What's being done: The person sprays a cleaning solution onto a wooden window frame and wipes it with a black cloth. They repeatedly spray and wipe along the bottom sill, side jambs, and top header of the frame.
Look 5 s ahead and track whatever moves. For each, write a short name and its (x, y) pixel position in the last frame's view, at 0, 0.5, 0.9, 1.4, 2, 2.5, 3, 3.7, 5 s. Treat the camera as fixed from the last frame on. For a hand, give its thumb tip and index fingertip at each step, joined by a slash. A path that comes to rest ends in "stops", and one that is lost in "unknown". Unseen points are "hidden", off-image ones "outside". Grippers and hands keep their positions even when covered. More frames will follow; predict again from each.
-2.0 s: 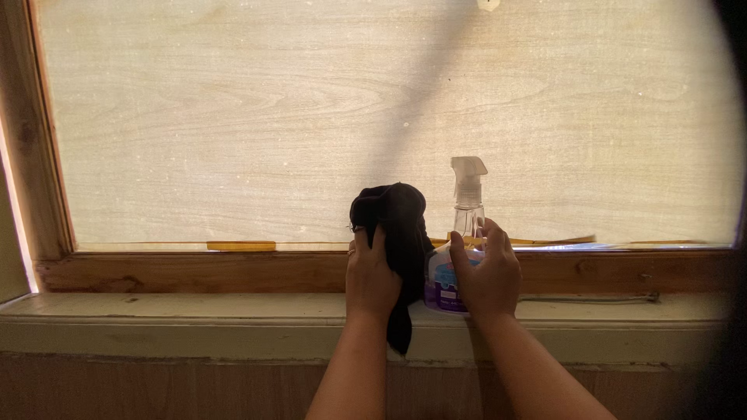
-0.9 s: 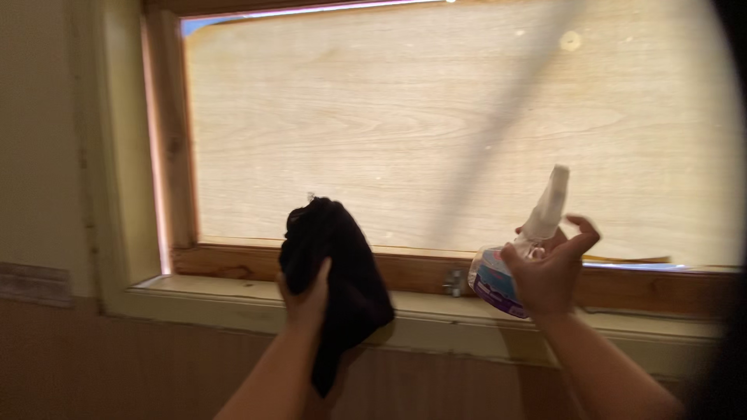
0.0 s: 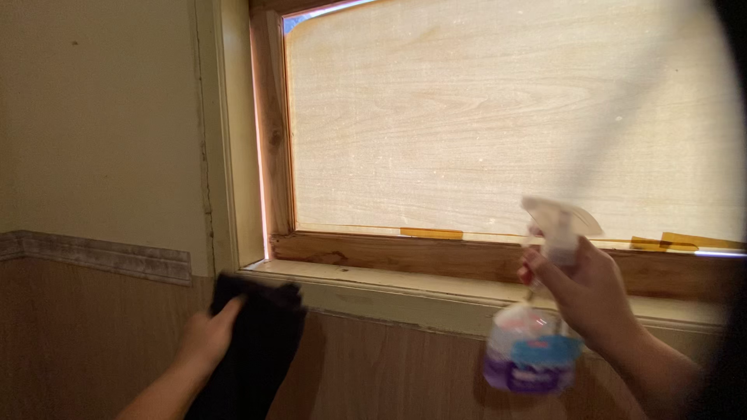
black cloth: (254, 348) (371, 307) (335, 252) (248, 236) (198, 223) (175, 216) (206, 206) (223, 224) (292, 214)
clear spray bottle with purple cleaner: (544, 303) (446, 229) (368, 188) (278, 186) (309, 211) (314, 237) (314, 241) (334, 236) (567, 260)
left hand: (236, 303)/(232, 327) (371, 270)/(368, 268) (333, 213)/(341, 208) (259, 207)/(270, 203) (192, 189)/(201, 199) (155, 173)/(157, 188) (211, 173)/(199, 166) (240, 191)/(228, 178) (297, 174)/(288, 159)
right hand: (535, 258)/(536, 254) (433, 200)/(441, 203) (349, 167)/(361, 164) (258, 171)/(278, 171) (283, 179)/(308, 189) (275, 219)/(295, 228) (271, 224)/(294, 228) (298, 212)/(316, 223) (509, 200)/(540, 219)

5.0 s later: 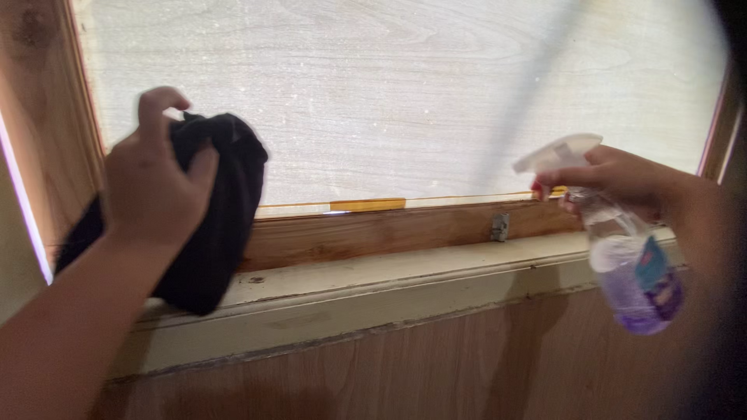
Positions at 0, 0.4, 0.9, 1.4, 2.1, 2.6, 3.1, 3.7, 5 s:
black cloth: (219, 222) (302, 243) (237, 299) (293, 201) (279, 149) (204, 280) (207, 227) (214, 277) (198, 247)
clear spray bottle with purple cleaner: (613, 233) (369, 239) (300, 266) (239, 254) outside outside outside outside outside
left hand: (208, 142)/(180, 110) (293, 169)/(283, 150) (315, 225)/(316, 209) (198, 175)/(238, 159) outside outside outside outside outside
right hand: (542, 180)/(549, 193) (353, 147)/(341, 166) (288, 157)/(270, 173) (316, 208)/(269, 218) (269, 96)/(275, 76) (86, 284)/(168, 272) (81, 251)/(79, 243) (141, 289)/(128, 272) (59, 316)/(63, 288)

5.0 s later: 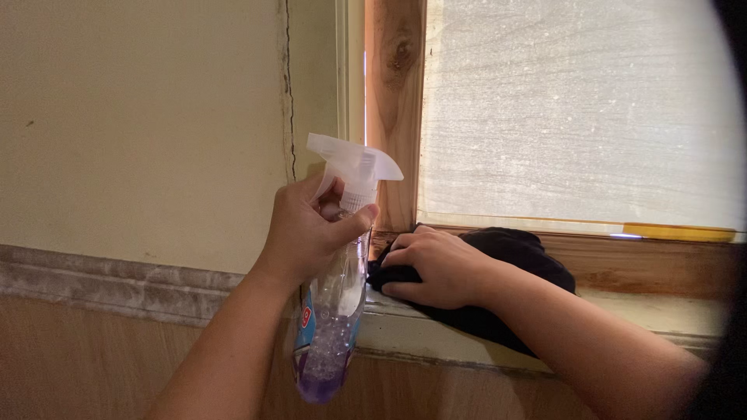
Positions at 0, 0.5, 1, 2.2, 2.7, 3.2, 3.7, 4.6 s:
black cloth: (490, 259) (473, 323) (488, 260) (504, 318) (614, 341) (664, 379) (729, 366) (705, 380)
clear spray bottle with purple cleaner: (340, 271) (338, 274) (336, 270) (323, 284) (329, 285) (432, 247) (422, 234) (446, 238)
left hand: (372, 210)/(363, 192) (369, 213)/(361, 196) (367, 211)/(357, 193) (353, 223)/(345, 201) (360, 224)/(347, 208) (466, 190)/(439, 177) (447, 179)/(423, 186) (554, 348)/(547, 329)
right hand: (392, 292)/(388, 269) (390, 306)/(366, 286) (395, 292)/(383, 269) (424, 257)/(421, 244) (549, 308)/(540, 293) (535, 353)/(513, 315) (627, 304)/(602, 266) (574, 330)/(558, 307)

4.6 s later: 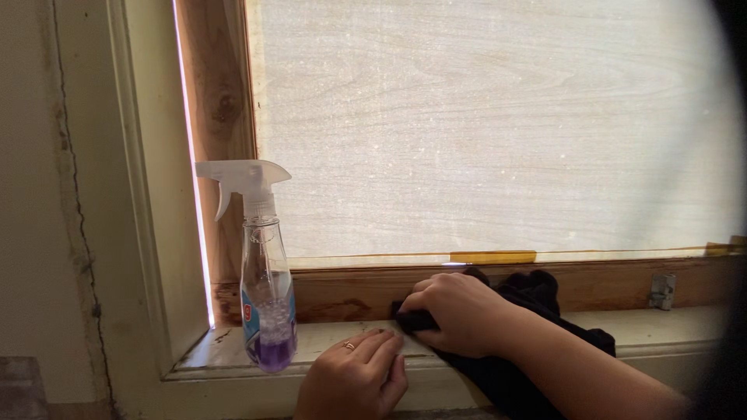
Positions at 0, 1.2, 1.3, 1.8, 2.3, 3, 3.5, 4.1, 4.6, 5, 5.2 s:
black cloth: (514, 364) (604, 370) (607, 370) (581, 305) (612, 346) (607, 368) (610, 373) (568, 362) (689, 361) (709, 366) (724, 360)
left hand: (399, 357)/(394, 340) (400, 346)/(399, 335) (400, 339)/(399, 333) (614, 319)/(558, 264) (589, 323)/(555, 257) (450, 290)/(445, 288) (465, 303)/(465, 293) (449, 277)/(440, 251) (462, 302)/(466, 271) (467, 310)/(462, 312) (467, 309)/(465, 310)
right hand: (415, 337)/(406, 317) (514, 332)/(499, 298) (518, 317)/(507, 291) (594, 221)/(570, 220) (605, 282)/(594, 272) (518, 347)/(507, 300) (549, 344)/(502, 322) (498, 334)/(468, 317) (630, 329)/(588, 308) (635, 350)/(618, 291) (653, 352)/(620, 291)

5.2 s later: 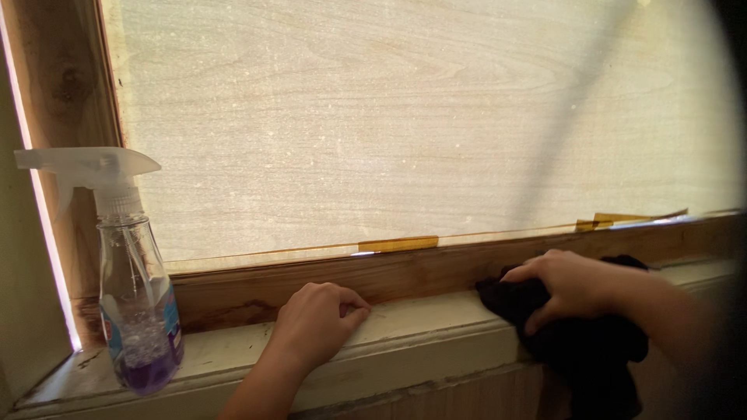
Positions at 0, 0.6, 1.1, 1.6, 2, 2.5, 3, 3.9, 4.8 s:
black cloth: (578, 333) (527, 325) (630, 300) (600, 317) (624, 311) (607, 316) (631, 296) (619, 293) (666, 295)
left hand: (364, 313)/(363, 314) (405, 274)/(407, 273) (408, 284)/(412, 280) (411, 290)/(416, 279) (411, 286)/(415, 280) (406, 282)/(411, 276) (407, 285)/(412, 279) (412, 287)/(405, 284) (373, 264)/(368, 253)
right hand: (526, 332)/(502, 279) (485, 299)/(471, 279) (574, 280)/(552, 255) (550, 289)/(533, 265) (577, 286)/(557, 261) (569, 289)/(546, 265) (583, 273)/(558, 249) (568, 283)/(535, 262) (601, 279)/(587, 248)

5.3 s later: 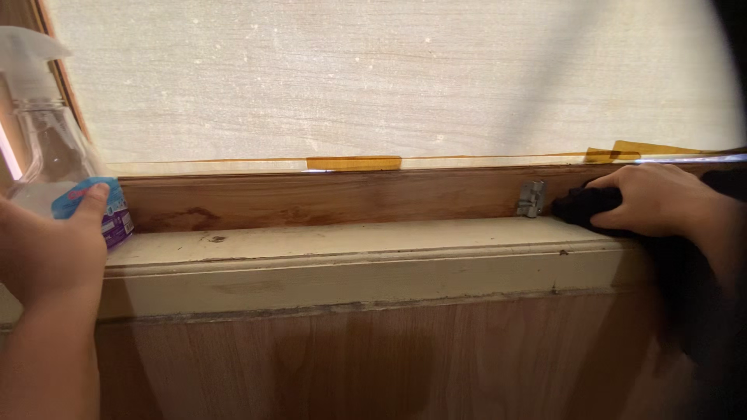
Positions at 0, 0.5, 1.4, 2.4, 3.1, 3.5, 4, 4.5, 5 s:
black cloth: (677, 247) (667, 250) (681, 256) outside (721, 236) outside outside outside outside
clear spray bottle with purple cleaner: (58, 157) (327, 108) (522, 143) (558, 132) (559, 150) (556, 190) (552, 179) (651, 174) (682, 157)
left hand: (100, 190)/(13, 191) (336, 155)/(302, 112) (517, 185)/(490, 142) (527, 157)/(508, 130) (584, 76)/(552, 84) (605, 164)/(573, 167) (599, 162)/(578, 160) (703, 160)/(677, 157) outside
right hand: (597, 227)/(594, 189) (591, 216)/(593, 186) (601, 214)/(598, 183) (700, 212)/(673, 186) (673, 196)/(663, 165) (744, 135)/(742, 113) outside outside outside

